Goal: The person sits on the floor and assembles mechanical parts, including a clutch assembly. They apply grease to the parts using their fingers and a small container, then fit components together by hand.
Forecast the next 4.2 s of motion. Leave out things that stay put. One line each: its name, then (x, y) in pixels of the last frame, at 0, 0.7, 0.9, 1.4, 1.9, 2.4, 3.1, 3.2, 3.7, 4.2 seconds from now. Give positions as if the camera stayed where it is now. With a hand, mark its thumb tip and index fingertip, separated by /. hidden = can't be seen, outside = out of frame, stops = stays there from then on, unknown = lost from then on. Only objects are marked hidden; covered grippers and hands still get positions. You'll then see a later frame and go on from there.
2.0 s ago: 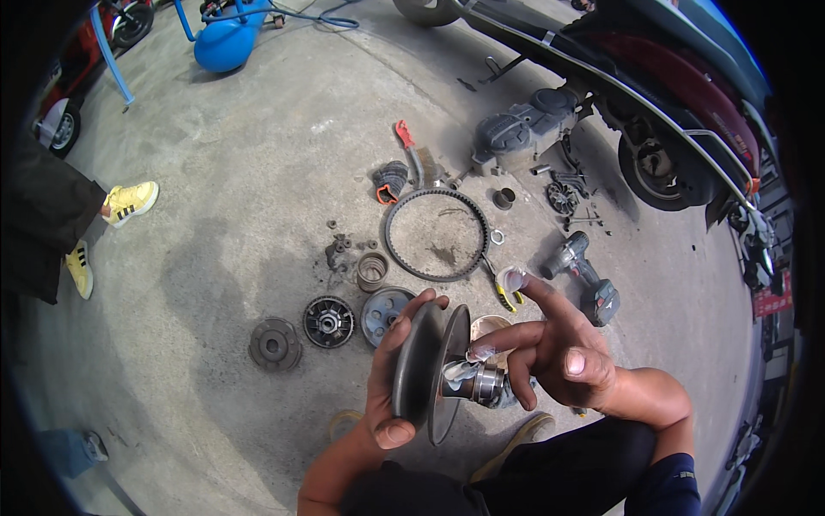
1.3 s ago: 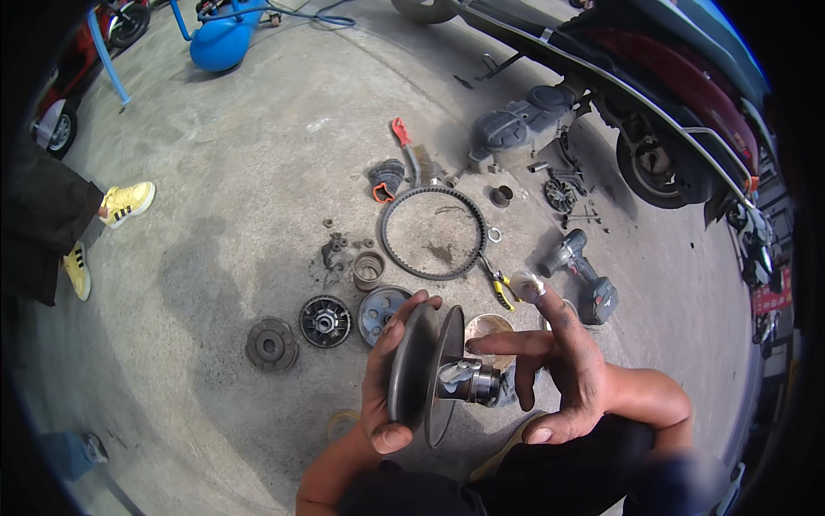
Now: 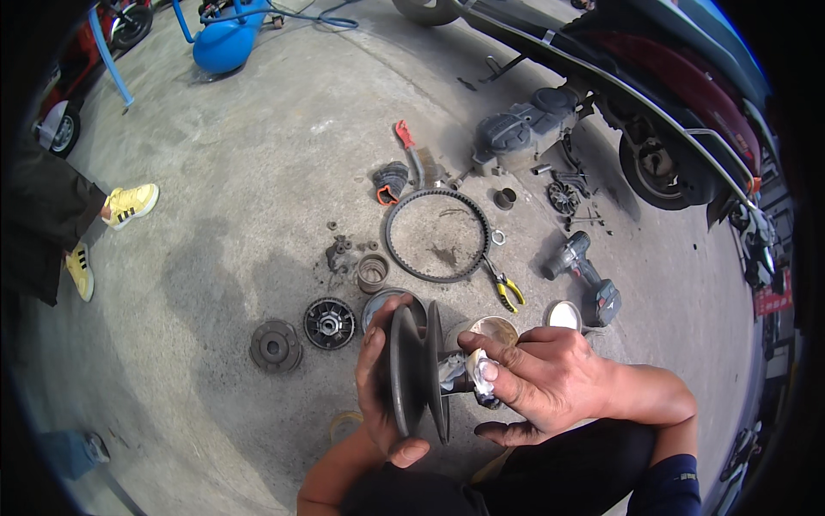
metal clutch pulley assembly: (424, 372) (430, 371) (430, 371) (432, 374) (430, 373) (431, 366) (432, 371) (431, 371) (432, 363) (425, 347)
left hand: (421, 459)/(373, 327) (424, 463)/(378, 322) (422, 466)/(377, 323) (412, 467)/(375, 324) (405, 456)/(379, 310) (395, 426)/(383, 299) (398, 432)/(389, 301) (401, 424)/(389, 300) (395, 395)/(396, 293) (355, 344)/(405, 297)
right hand: (490, 430)/(474, 349) (493, 439)/(493, 316) (489, 433)/(484, 327) (510, 423)/(500, 280) (490, 447)/(481, 334) (499, 455)/(467, 373) (491, 444)/(492, 310) (492, 445)/(480, 327) (486, 438)/(441, 392) (537, 424)/(538, 273)

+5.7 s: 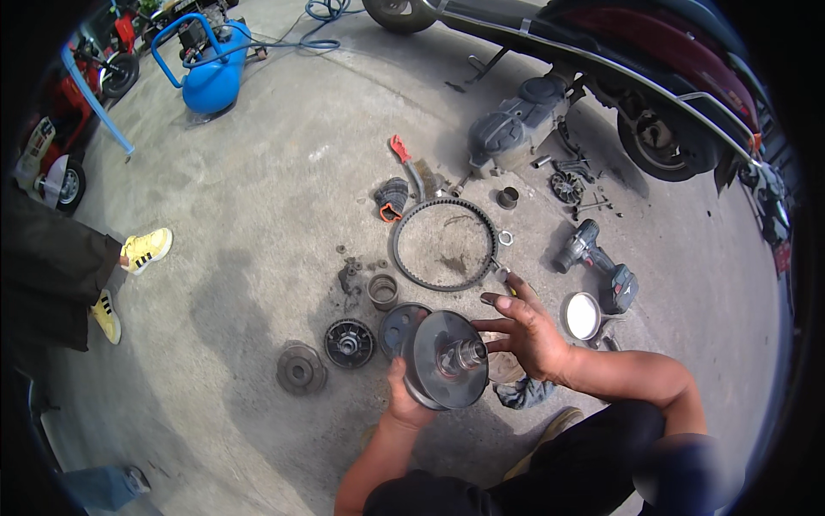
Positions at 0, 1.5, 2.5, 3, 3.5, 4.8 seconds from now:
metal clutch pulley assembly: (447, 360) (414, 387) (420, 393) (372, 364) hidden hidden
left hand: (392, 357)/(426, 315) (363, 471)/(362, 343) (379, 482)/(372, 339) (305, 403)/(309, 317) unknown
right hand: (499, 299)/(505, 277) (519, 463)/(505, 307) (488, 458)/(459, 394) (584, 329)/(557, 232) (528, 408)/(524, 357) (551, 376)/(524, 361)

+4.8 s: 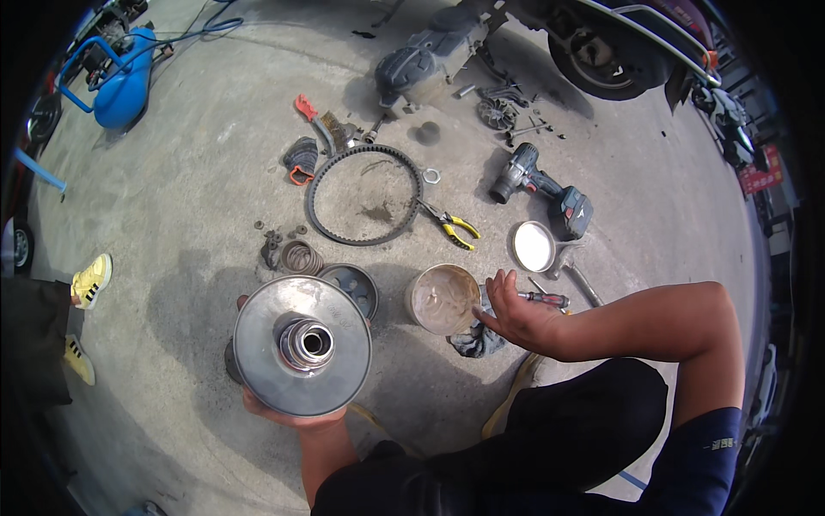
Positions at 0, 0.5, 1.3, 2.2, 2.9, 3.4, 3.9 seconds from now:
metal clutch pulley assembly: hidden hidden hidden hidden hidden (281, 350) (211, 384)
right hand: (507, 318)/(473, 306) (489, 349)/(471, 296) (496, 345)/(484, 295) (495, 309)/(470, 288) (475, 321)/(493, 317) (502, 337)/(488, 318) (511, 323)/(526, 310)

